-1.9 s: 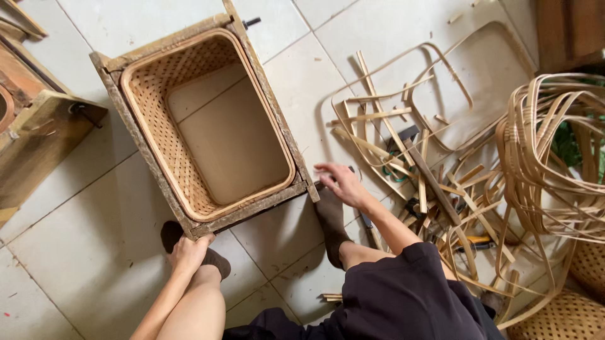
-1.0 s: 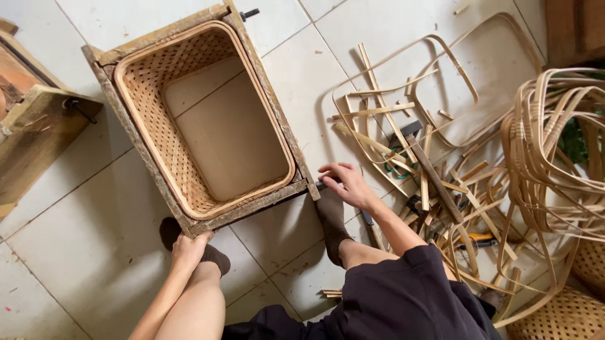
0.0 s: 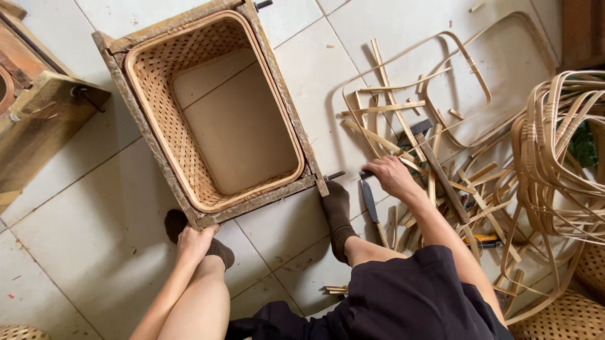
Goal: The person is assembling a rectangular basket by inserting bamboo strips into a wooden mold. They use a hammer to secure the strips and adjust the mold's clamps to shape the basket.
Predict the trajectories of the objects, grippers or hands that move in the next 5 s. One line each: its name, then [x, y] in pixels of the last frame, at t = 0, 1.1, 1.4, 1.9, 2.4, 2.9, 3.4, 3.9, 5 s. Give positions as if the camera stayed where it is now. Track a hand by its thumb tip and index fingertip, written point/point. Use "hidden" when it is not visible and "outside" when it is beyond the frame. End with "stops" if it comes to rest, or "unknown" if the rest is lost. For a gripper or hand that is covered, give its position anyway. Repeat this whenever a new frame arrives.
rectangular wooden mold with bolts: [213, 110] [208, 102] [207, 107] [207, 106] [217, 109] [227, 113] [227, 114] [226, 112] [220, 113]
left hand: [216, 225]/[205, 221] [216, 225]/[204, 225] [215, 226]/[203, 226] [215, 225]/[204, 222] [221, 227]/[207, 217] [218, 232]/[206, 205] [221, 229]/[195, 199] [261, 197]/[261, 182] [239, 200]/[240, 187]
right hand: [373, 171]/[360, 167] [345, 165]/[329, 161] [342, 168]/[330, 163] [335, 192]/[328, 186] [316, 199]/[326, 154] [321, 192]/[324, 159] [318, 190]/[321, 167] [318, 191]/[322, 162] [338, 195]/[340, 162]

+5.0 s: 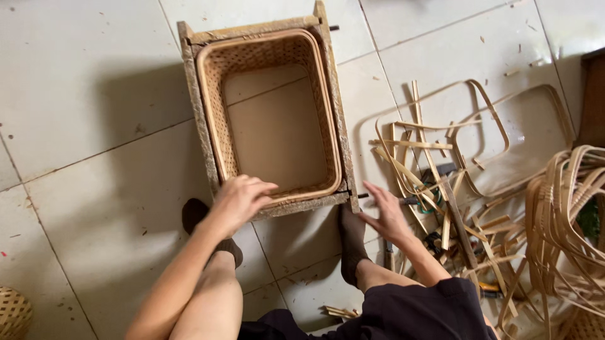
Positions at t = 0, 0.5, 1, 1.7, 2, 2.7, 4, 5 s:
rectangular wooden mold with bolts: [268, 118] [270, 118] [267, 126] [264, 126] [264, 123] [264, 124] [263, 132] [263, 132]
knife with wooden handle: [389, 247] [400, 243] [294, 205] [300, 201] [301, 202] [378, 148] [388, 238] [388, 238]
left hand: [268, 203]/[271, 191] [240, 207]/[249, 197] [241, 203]/[249, 197] [244, 198]/[248, 196] [243, 195]/[248, 193] [254, 204]/[252, 191] [233, 141]/[198, 109] [213, 151]/[187, 112]
right hand: [360, 217]/[368, 185] [395, 241]/[400, 227] [300, 209]/[284, 198] [287, 200]/[286, 194] [289, 200]/[284, 191] [379, 149]/[381, 152] [340, 208]/[351, 183] [332, 159]/[330, 111]

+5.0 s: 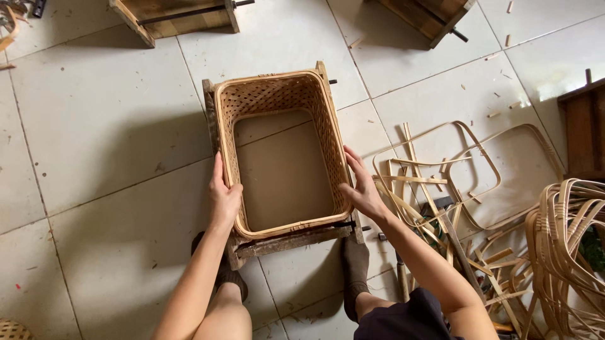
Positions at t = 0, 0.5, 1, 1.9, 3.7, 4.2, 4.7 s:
rectangular woven bamboo basket: [283, 153] [281, 143] [271, 96] [291, 109] outside outside hidden
left hand: [236, 183]/[216, 149] [235, 173]/[214, 138] [154, 169]/[163, 128] [232, 174]/[220, 142] unknown
right hand: [344, 185]/[341, 144] [341, 184]/[341, 141] [398, 162]/[399, 128] [359, 187]/[381, 141] outside outside [385, 226]/[380, 211]

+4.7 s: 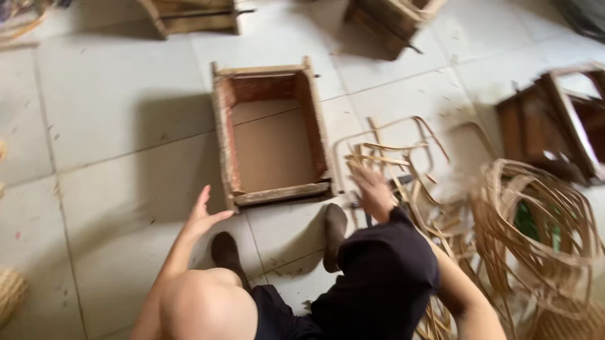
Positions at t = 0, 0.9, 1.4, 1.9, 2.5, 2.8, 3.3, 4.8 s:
rectangular wooden mold with bolts: [272, 135] [249, 129] [253, 138] [256, 158] [262, 157] [260, 152] [258, 152] [272, 169]
left hand: [231, 214]/[209, 187] [241, 208]/[232, 204] [236, 245]/[231, 245] [226, 232]/[218, 230] [275, 131]/[270, 119] [276, 131]/[269, 119] [279, 129]/[272, 116] [210, 131]/[199, 135]
right hand: [361, 194]/[355, 179] [314, 197]/[321, 167] [317, 210]/[326, 186] [323, 208]/[327, 199] [303, 150]/[310, 123] [304, 148]/[310, 121] [303, 146]/[310, 122] [318, 118]/[311, 119]

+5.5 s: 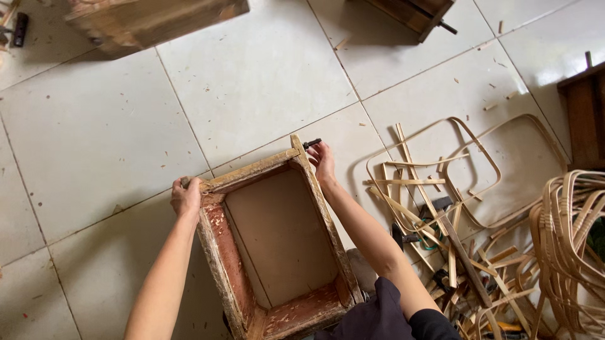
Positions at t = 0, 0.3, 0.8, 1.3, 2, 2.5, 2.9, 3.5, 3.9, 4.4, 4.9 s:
left hand: [199, 182]/[192, 184] [198, 181]/[196, 183] [200, 180]/[186, 174] [198, 180]/[189, 181] [197, 181]/[187, 182] [195, 181]/[186, 183] [196, 181]/[185, 181] [196, 183]/[188, 185] [197, 182]/[187, 184] [211, 182]/[206, 189] [207, 181]/[198, 195]
right hand: [323, 142]/[314, 140] [325, 142]/[315, 140] [323, 142]/[313, 141] [322, 143]/[314, 141] [320, 144]/[313, 139] [323, 147]/[313, 142] [321, 148]/[317, 143] [321, 148]/[314, 144] [313, 148]/[308, 143] stops

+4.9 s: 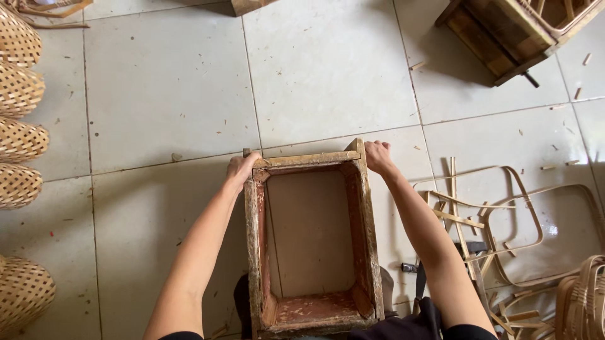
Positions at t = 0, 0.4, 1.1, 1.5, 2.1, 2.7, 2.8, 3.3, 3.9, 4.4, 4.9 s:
rectangular wooden mold with bolts: [312, 244] [314, 244] [292, 218] [284, 208] [281, 204] [290, 203] [290, 201] [289, 199] [298, 206] [303, 209] [305, 207]
left hand: [260, 155]/[248, 166] [264, 259]/[243, 238] [251, 327]/[240, 305] [252, 329]/[249, 310] [254, 319]/[241, 306] [266, 323]/[253, 302] [265, 323]/[253, 302] [256, 323]/[245, 299] [264, 311]/[253, 297] [267, 323]/[257, 294] [267, 325]/[258, 294]
right hand: [363, 148]/[362, 147] [375, 256]/[381, 231] [397, 273]/[391, 254] [402, 305]/[388, 293] [401, 306]/[390, 291] [391, 298]/[384, 289] [392, 294]/[385, 286] [410, 296]/[396, 284] [409, 296]/[398, 285] [411, 292]/[396, 284] [413, 292]/[397, 285]

